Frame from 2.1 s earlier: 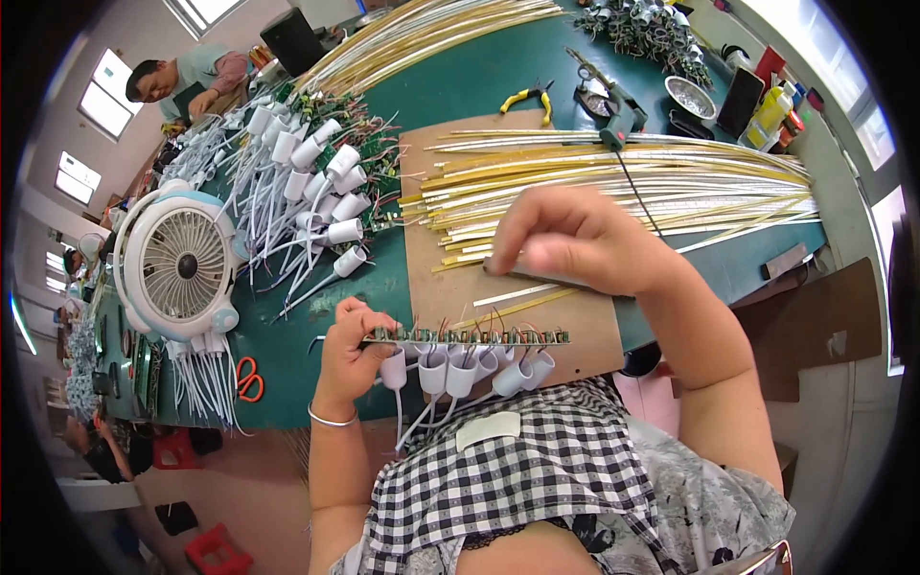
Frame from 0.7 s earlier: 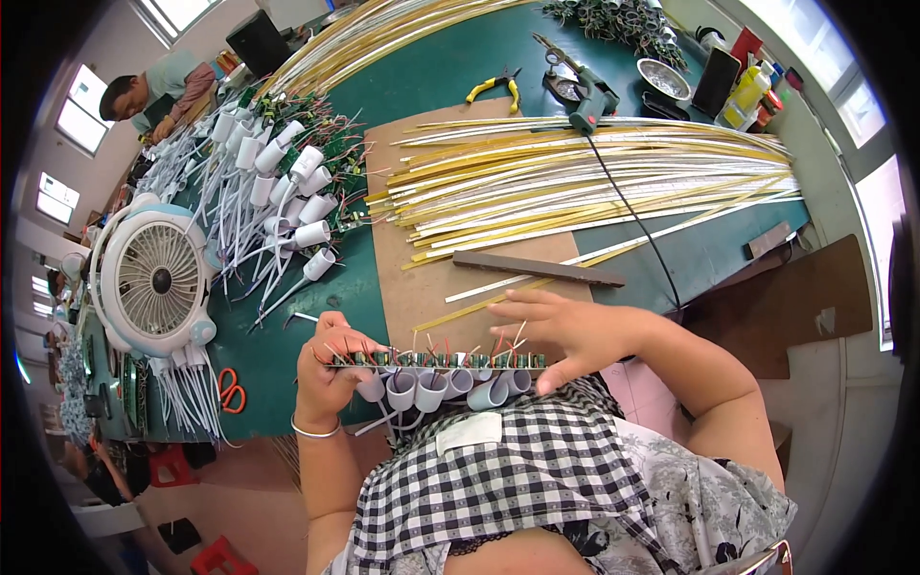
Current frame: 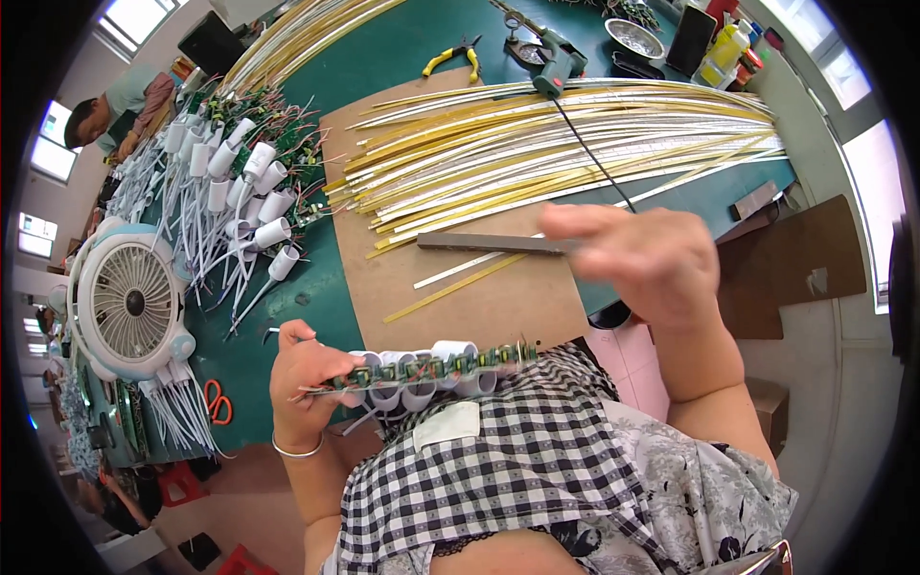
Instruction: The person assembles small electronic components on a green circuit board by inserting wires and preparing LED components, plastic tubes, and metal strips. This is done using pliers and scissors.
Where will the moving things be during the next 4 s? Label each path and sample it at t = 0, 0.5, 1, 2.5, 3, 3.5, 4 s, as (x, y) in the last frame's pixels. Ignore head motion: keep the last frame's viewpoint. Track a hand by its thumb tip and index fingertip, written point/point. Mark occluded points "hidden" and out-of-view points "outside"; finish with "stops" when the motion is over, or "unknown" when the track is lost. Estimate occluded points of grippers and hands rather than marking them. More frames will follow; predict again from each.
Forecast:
green circuit board strip with white sockets and wires: (421, 374) (426, 381) (425, 347) (436, 321) (363, 266) (372, 228) (335, 249)
left hand: (367, 403)/(350, 370) (355, 405)/(344, 379) (360, 332)/(354, 321) (386, 314)/(371, 295) (307, 239)/(309, 242) (365, 178)/(335, 183) (303, 206)/(308, 190)
right hand: (716, 295)/(666, 286) (538, 356)/(511, 355) (571, 275)/(575, 263) (425, 299)/(416, 276) (445, 276)/(429, 248) (385, 268)/(404, 233) (321, 208)/(316, 202)

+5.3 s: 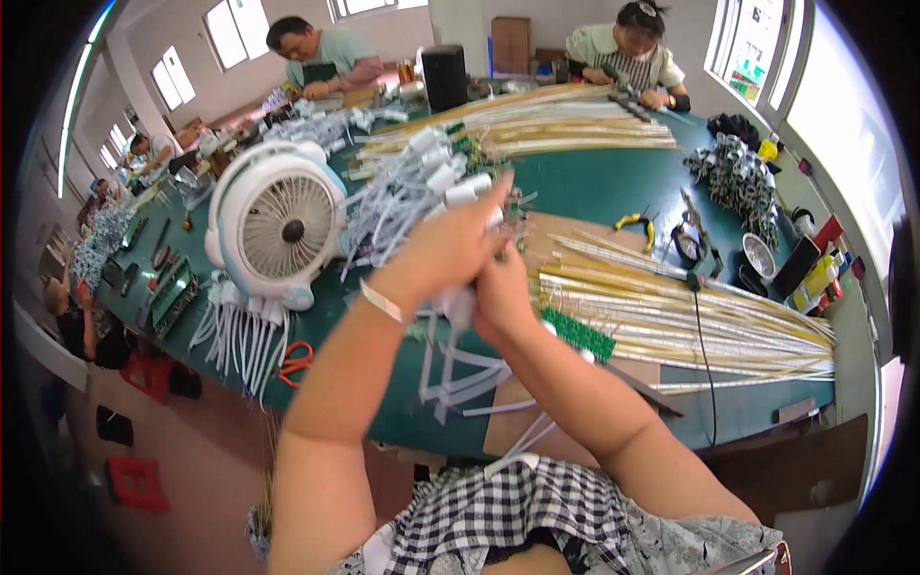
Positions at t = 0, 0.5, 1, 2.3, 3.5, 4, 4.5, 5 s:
green circuit board strip with white sockets and wires: (553, 342) (553, 342) (570, 342) (531, 345) (509, 361) (517, 393) (498, 390) (480, 190)
left hand: (502, 235)/(502, 185) (462, 293)/(481, 241) (526, 319)/(521, 289) (537, 326)/(539, 298) (507, 359)/(511, 308) (527, 347)/(544, 334) (501, 335)/(509, 324) (506, 176)/(482, 138)
right hand: (465, 238)/(468, 224) (624, 311)/(634, 284) (594, 341)/(609, 337) (521, 348)/(510, 339) (533, 343)/(533, 331) (521, 361)/(517, 352) (487, 358)/(493, 348) (486, 179)/(494, 167)

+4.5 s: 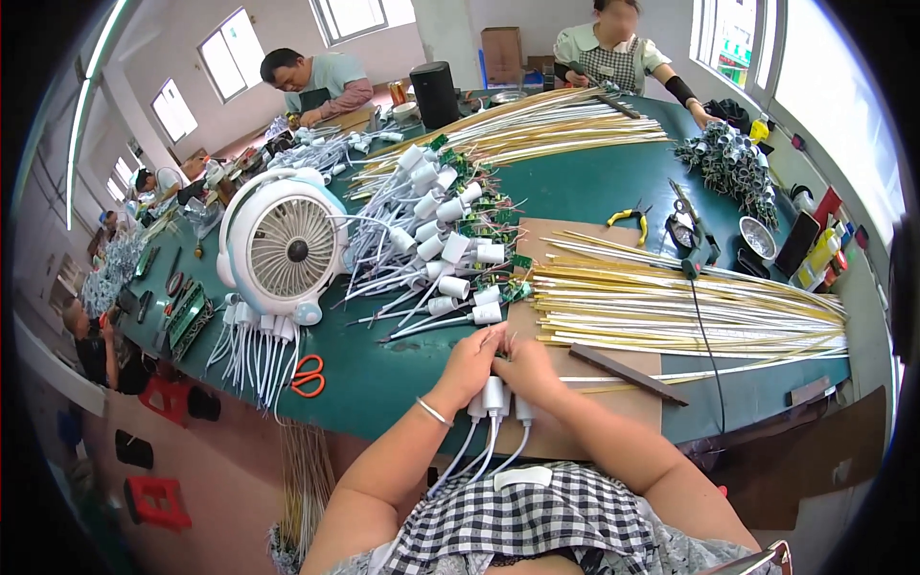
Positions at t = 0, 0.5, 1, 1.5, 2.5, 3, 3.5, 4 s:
green circuit board strip with white sockets and wires: (496, 388) (469, 199) hidden hidden hidden hidden hidden hidden
green circuit board strip with white sockets and wires: (260, 322) (260, 322) (260, 322) (238, 319) (166, 319) (449, 378) (523, 382) (525, 436)
left hand: (497, 335)/(505, 325) (489, 183)/(464, 148) (316, 293)/(311, 280) (222, 335)/(222, 326) (163, 349)/(161, 333) (484, 414)/(477, 375) (491, 486)/(512, 438) (491, 429)/(493, 409)
right hand: (485, 359)/(492, 349) (470, 187)/(477, 175) (492, 315)/(476, 277) (478, 381)/(463, 357) (406, 407)/(402, 401) (490, 388)/(460, 365) (575, 383)/(531, 316) (576, 452)/(571, 390)

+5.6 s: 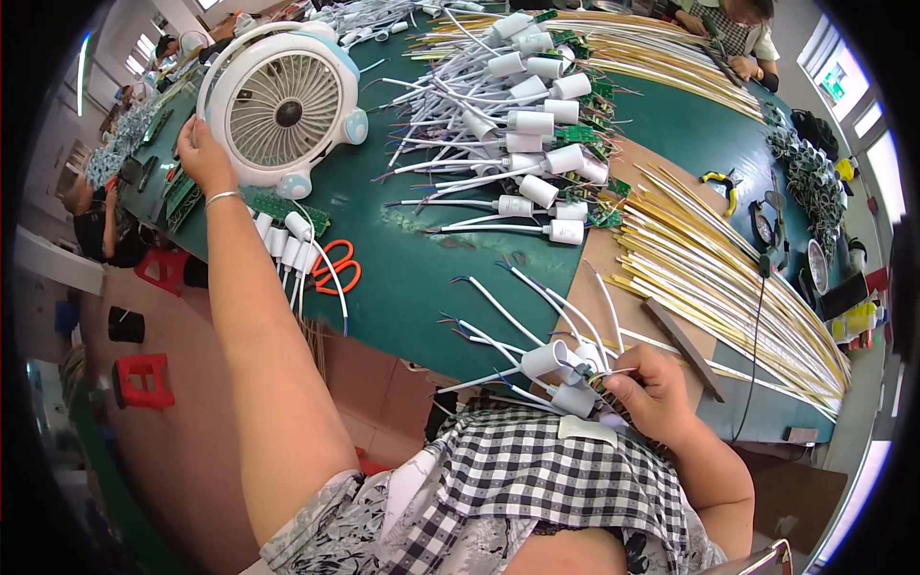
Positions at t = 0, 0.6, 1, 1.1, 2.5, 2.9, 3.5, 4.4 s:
green circuit board strip with white sockets and wires: (572, 377) (571, 364) (591, 387) (599, 397) (604, 393) (611, 406) (592, 389) (593, 395)
left hand: (199, 122)/(198, 115) (432, 216)/(439, 166) (539, 367)/(554, 354) (547, 376)/(575, 367) (573, 385)/(585, 374) (566, 392)/(573, 402) (561, 378)/(580, 372) (548, 377)/(558, 387)
right hand: (602, 386)/(611, 379) (574, 354)/(587, 349) (693, 359)/(695, 357) (651, 365)/(645, 350) (611, 428)/(619, 387) (723, 444)/(688, 415) (613, 430)/(610, 412) (640, 422)/(611, 390)

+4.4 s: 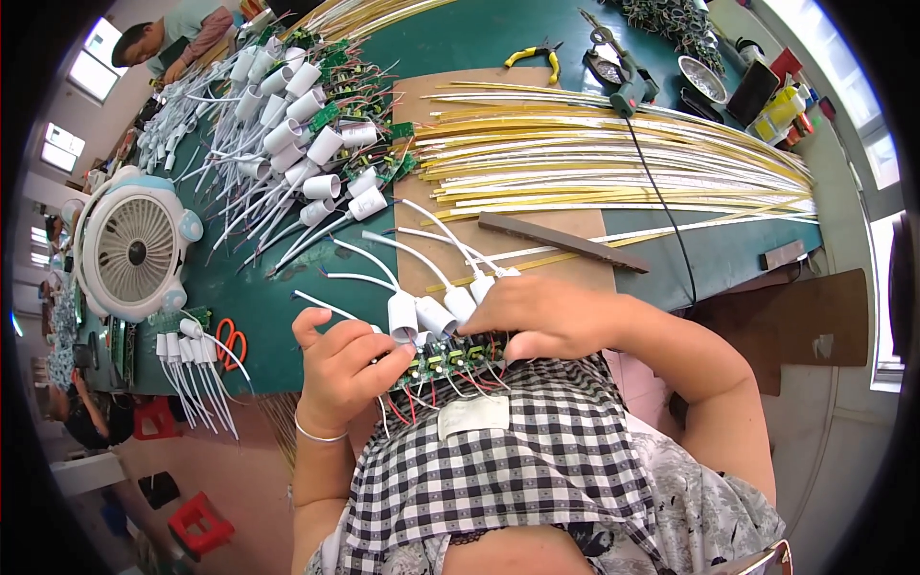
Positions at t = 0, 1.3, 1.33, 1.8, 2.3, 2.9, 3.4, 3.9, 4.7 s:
green circuit board strip with white sockets and wires: (448, 348) (459, 334) (460, 333) (449, 329) (447, 321) (458, 333) (459, 331) (466, 325) (469, 338)
left hand: (399, 350)/(407, 356) (384, 340)/(395, 339) (384, 338)/(396, 338) (393, 332)/(397, 322) (382, 324)/(392, 312) (375, 328)/(390, 329) (376, 327)/(392, 327) (370, 325)/(388, 320) (375, 333)/(389, 334)
right hand: (507, 355)/(478, 330) (578, 315)/(529, 283) (563, 325)/(515, 292) (503, 358)/(500, 322) (501, 337)/(503, 324) (539, 366)/(509, 319) (548, 347)/(544, 322) (576, 360)/(580, 334) (564, 354)/(558, 335)

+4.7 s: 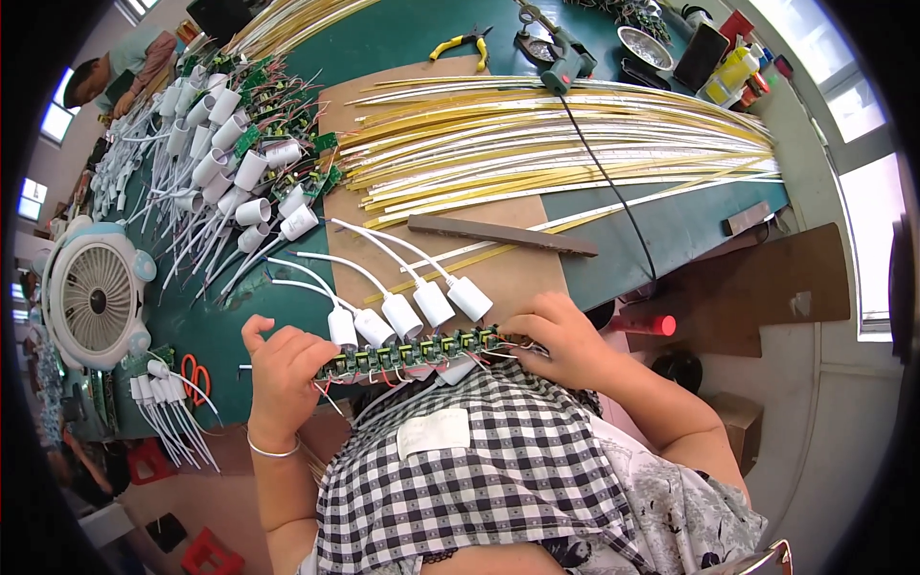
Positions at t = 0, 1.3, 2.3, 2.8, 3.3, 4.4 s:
green circuit board strip with white sockets and wires: (414, 348) (403, 319) (411, 260) (289, 235) (281, 215) (290, 214)
left hand: (320, 354)/(332, 354) (341, 315)/(339, 304) (395, 267)/(361, 250) (259, 246)/(271, 182) (264, 210)/(266, 185) (258, 195)/(273, 179)
right hand: (519, 352)/(508, 333) (540, 221)/(511, 213) (443, 309)/(439, 264) (322, 190)/(324, 200) (281, 192)/(288, 186) (273, 202)/(282, 194)

